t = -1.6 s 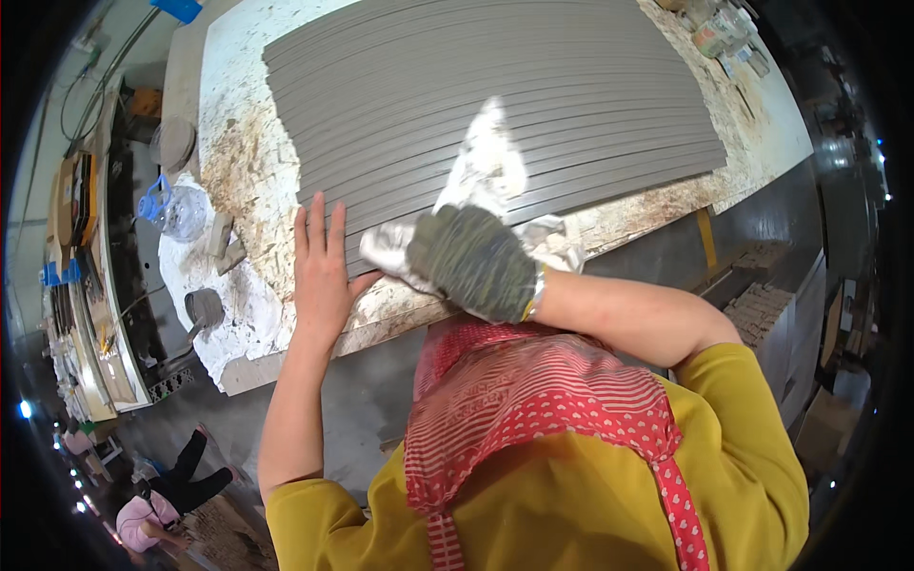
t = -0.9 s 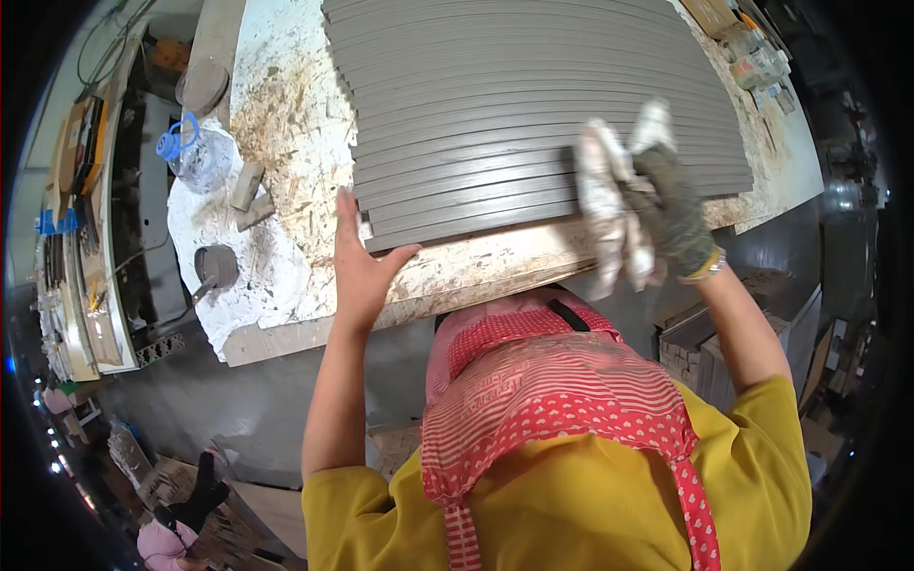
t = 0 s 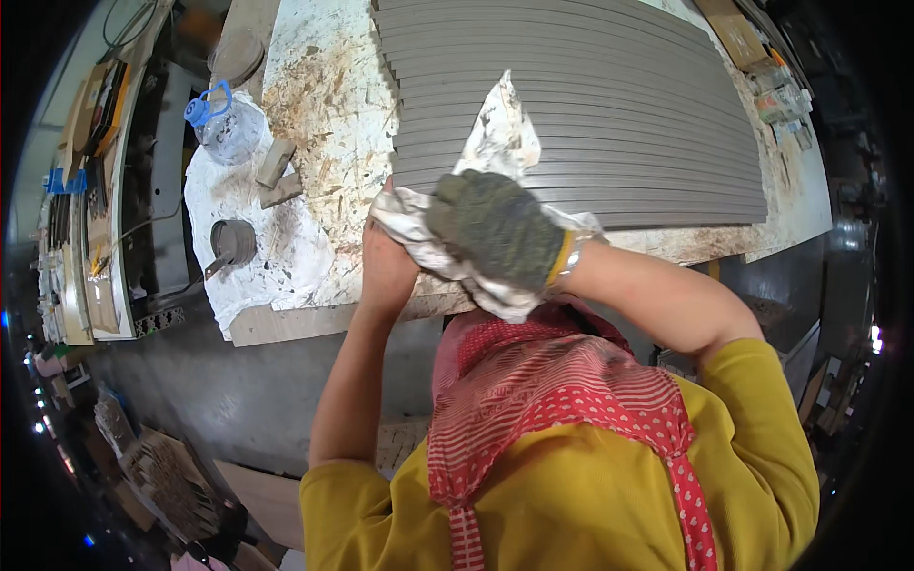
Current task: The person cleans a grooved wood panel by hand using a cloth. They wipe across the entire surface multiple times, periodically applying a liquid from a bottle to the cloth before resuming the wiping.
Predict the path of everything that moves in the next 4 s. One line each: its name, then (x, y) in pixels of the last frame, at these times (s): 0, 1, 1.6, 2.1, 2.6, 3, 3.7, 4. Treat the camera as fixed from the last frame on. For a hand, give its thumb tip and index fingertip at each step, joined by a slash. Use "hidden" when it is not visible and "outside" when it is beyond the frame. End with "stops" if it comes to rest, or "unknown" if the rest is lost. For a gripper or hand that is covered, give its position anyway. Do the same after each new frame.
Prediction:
stained white cloth: (478, 193) (643, 226) (545, 207) (536, 208) (515, 209) (715, 246) (736, 240) (731, 236)
left hand: (449, 253)/(415, 186) (431, 238)/(424, 187) (426, 235)/(427, 187) (427, 234)/(425, 185) (426, 238)/(424, 184) (433, 240)/(424, 183) (400, 243)/(397, 193) (401, 243)/(404, 190)
right hand: (462, 242)/(455, 214) (634, 232)/(633, 211) (509, 249)/(504, 227) (498, 247)/(494, 225) (467, 248)/(467, 230) (721, 237)/(730, 212) (738, 234)/(744, 221) (729, 235)/(732, 217)

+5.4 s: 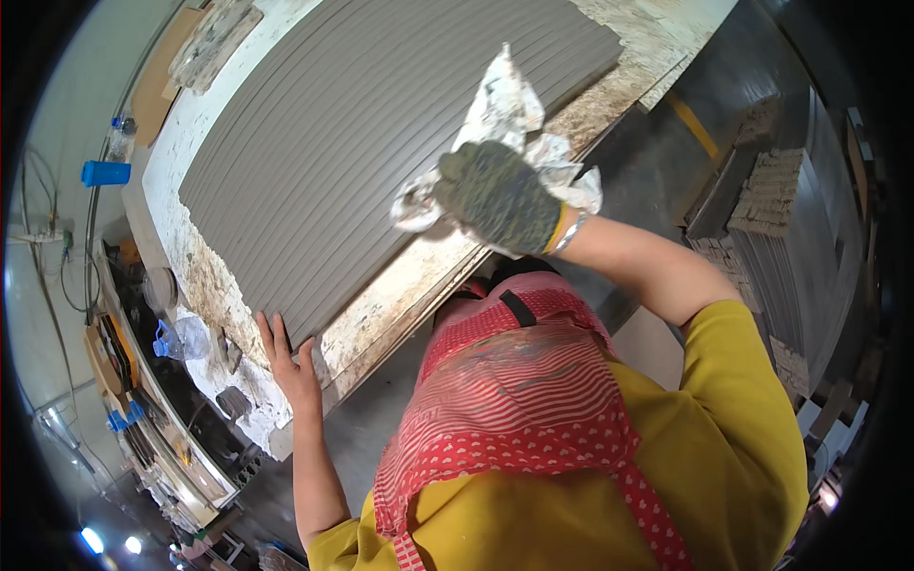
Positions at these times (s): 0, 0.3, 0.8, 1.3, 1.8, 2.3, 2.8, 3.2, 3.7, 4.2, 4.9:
stained white cloth: (493, 154) (587, 111) (564, 110) (566, 112) (568, 109) (567, 108) (579, 95) (573, 93) (522, 85) (581, 89) (365, 261)
left hand: (306, 343)/(277, 313) (305, 346)/(275, 318) (435, 219)/(408, 175) (436, 212)/(413, 180) (465, 179)/(430, 159) (495, 156)/(466, 114) (461, 185)/(416, 140) (430, 232)/(377, 178) (321, 349)/(256, 329) (328, 342)/(268, 332) (334, 332)/(284, 321)
right hand: (454, 210)/(443, 193) (590, 91)/(581, 70) (557, 94)/(552, 63) (553, 101)/(545, 72) (553, 100)/(540, 68) (552, 104)/(541, 73) (561, 81)/(556, 57) (554, 118)/(544, 96) (515, 63)/(489, 64) (568, 66)/(561, 50) (356, 284)/(353, 268)

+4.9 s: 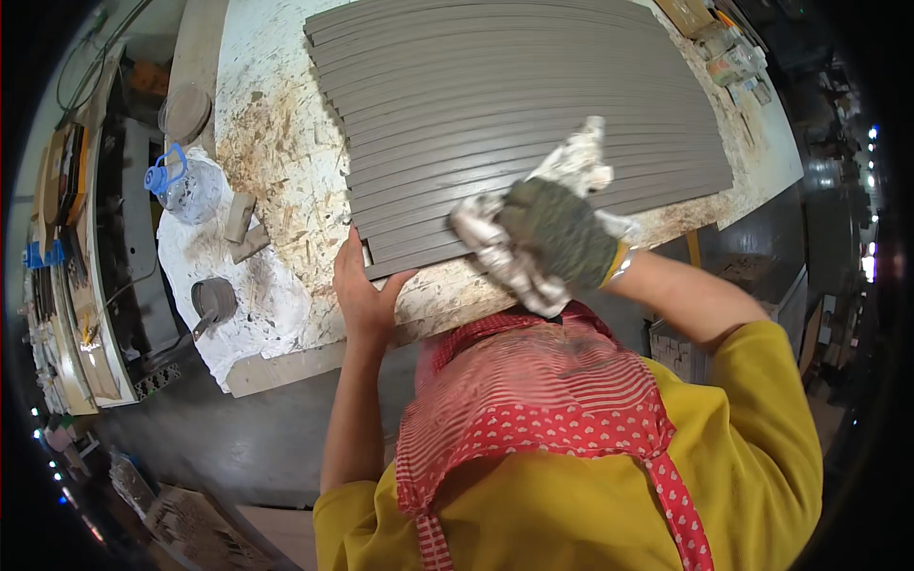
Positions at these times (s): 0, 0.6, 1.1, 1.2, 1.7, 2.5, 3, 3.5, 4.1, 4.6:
stained white cloth: (531, 221) (595, 225) (597, 192) (509, 202) (464, 204) (556, 185) (489, 196) (495, 195) (496, 224) (490, 219)
left hand: (409, 270)/(352, 229) (405, 270)/(351, 229) (394, 226)/(344, 184) (398, 229)/(347, 197) (398, 224)/(349, 192) (401, 222)/(352, 191) (401, 219)/(351, 189) (397, 221)/(350, 190) (397, 216)/(351, 191) (387, 213)/(352, 186)
right hand: (509, 236)/(505, 220) (580, 231)/(577, 206) (575, 170)/(572, 144) (481, 181)/(480, 172) (431, 190)/(419, 172) (510, 161)/(523, 137) (437, 171)/(453, 150) (455, 191)/(463, 166) (459, 215)/(466, 185) (451, 218)/(457, 188)

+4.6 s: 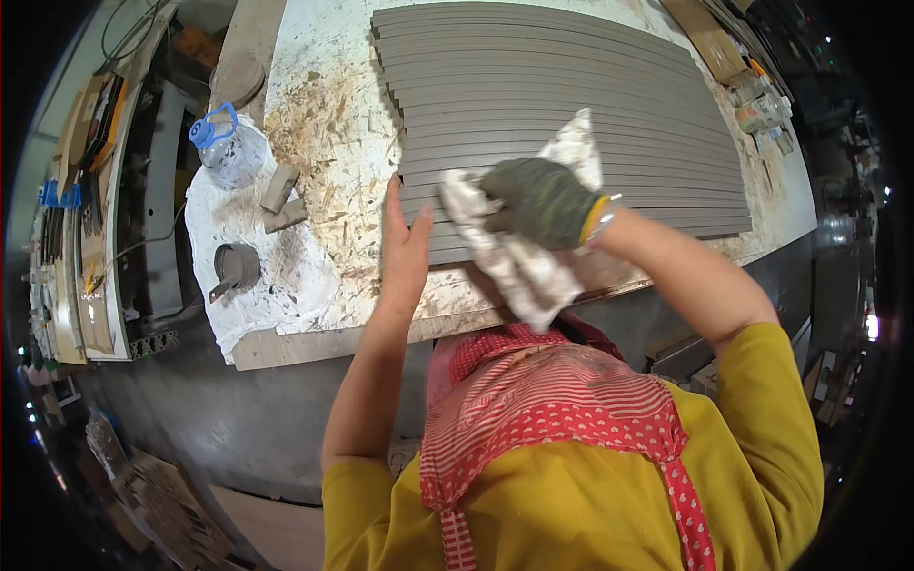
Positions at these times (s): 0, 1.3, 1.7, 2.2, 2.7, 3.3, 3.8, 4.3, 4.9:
stained white cloth: (526, 228) (518, 200) (711, 210) (751, 243) (770, 226) (790, 206) (741, 190) (736, 188) (752, 206)
clear plastic bottle with label and white cap: (761, 113) (761, 113) (761, 113) (761, 113) (761, 113) (761, 113) (761, 113) (755, 108) (762, 171)
left hand: (427, 209)/(393, 179) (421, 201)/(388, 176) (395, 203)/(410, 188) (748, 206)/(738, 206) (769, 189)/(754, 166) (798, 174)/(792, 174) (758, 117)/(748, 108) (746, 121)/(735, 93) (732, 165)/(750, 157)
right hand: (489, 222)/(497, 195) (474, 180)/(487, 162) (694, 179)/(694, 160) (784, 243)/(773, 224) (786, 236)/(784, 216) (801, 228)/(804, 211) (759, 205)/(750, 191) (750, 213)/(749, 206) (770, 222)/(762, 209)

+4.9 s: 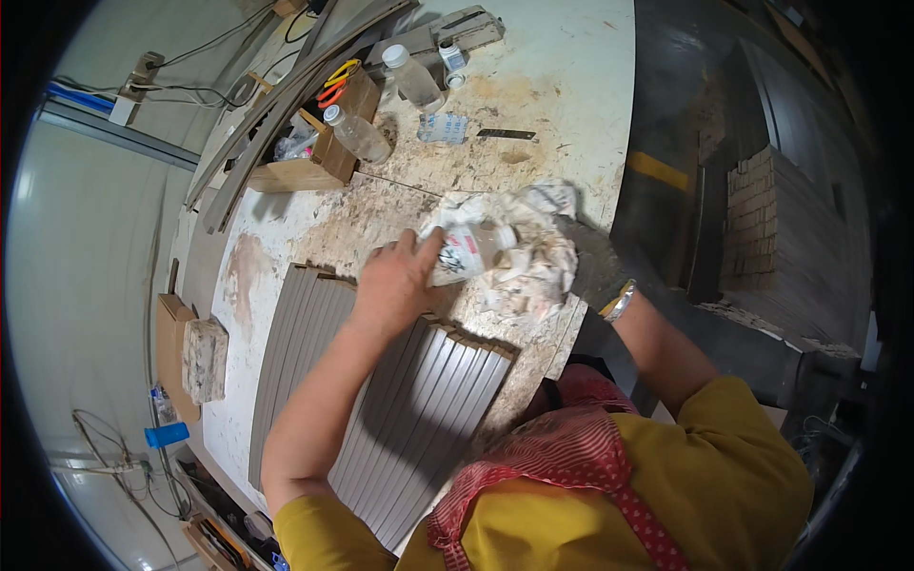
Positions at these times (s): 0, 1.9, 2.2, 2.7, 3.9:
stained white cloth: (517, 254) (511, 263) (516, 263) (519, 267) (540, 226)
clear plastic bottle with label and white cap: (448, 256) (436, 272) (437, 266) (435, 251) (391, 137)
left hand: (435, 287)/(437, 233) (412, 295)/(432, 252) (410, 274)/(434, 245) (409, 257)/(430, 240) (426, 146)/(383, 132)
right hand: (560, 222)/(541, 208) (560, 232)/(540, 225) (566, 226)/(544, 208) (565, 228)/(539, 216) (579, 221)/(566, 207)

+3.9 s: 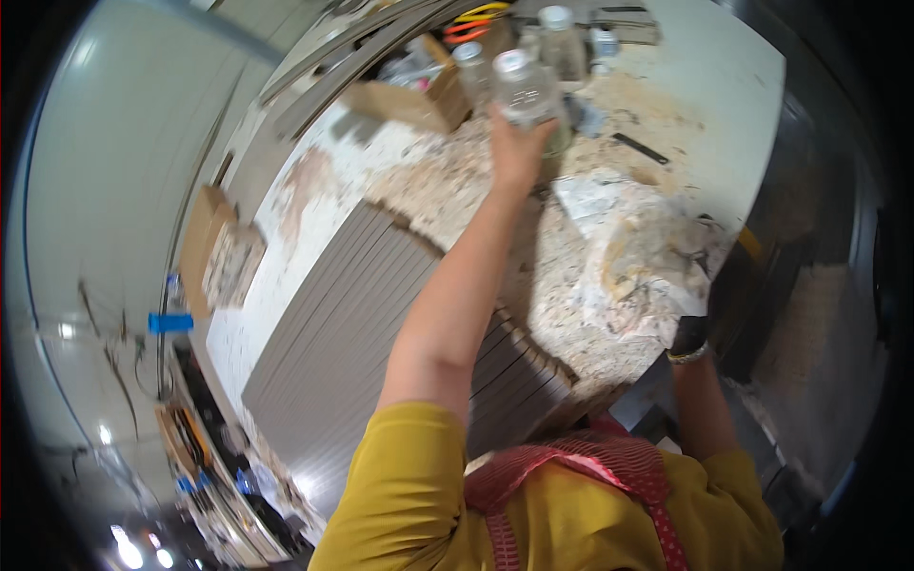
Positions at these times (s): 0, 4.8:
stained white cloth: (640, 257) (485, 367)
clear plastic bottle with label and white cap: (530, 103) (476, 219)
left hand: (560, 126)/(517, 92) (384, 496)/(348, 468)
right hand: (679, 271)/(671, 249) (481, 373)/(479, 367)

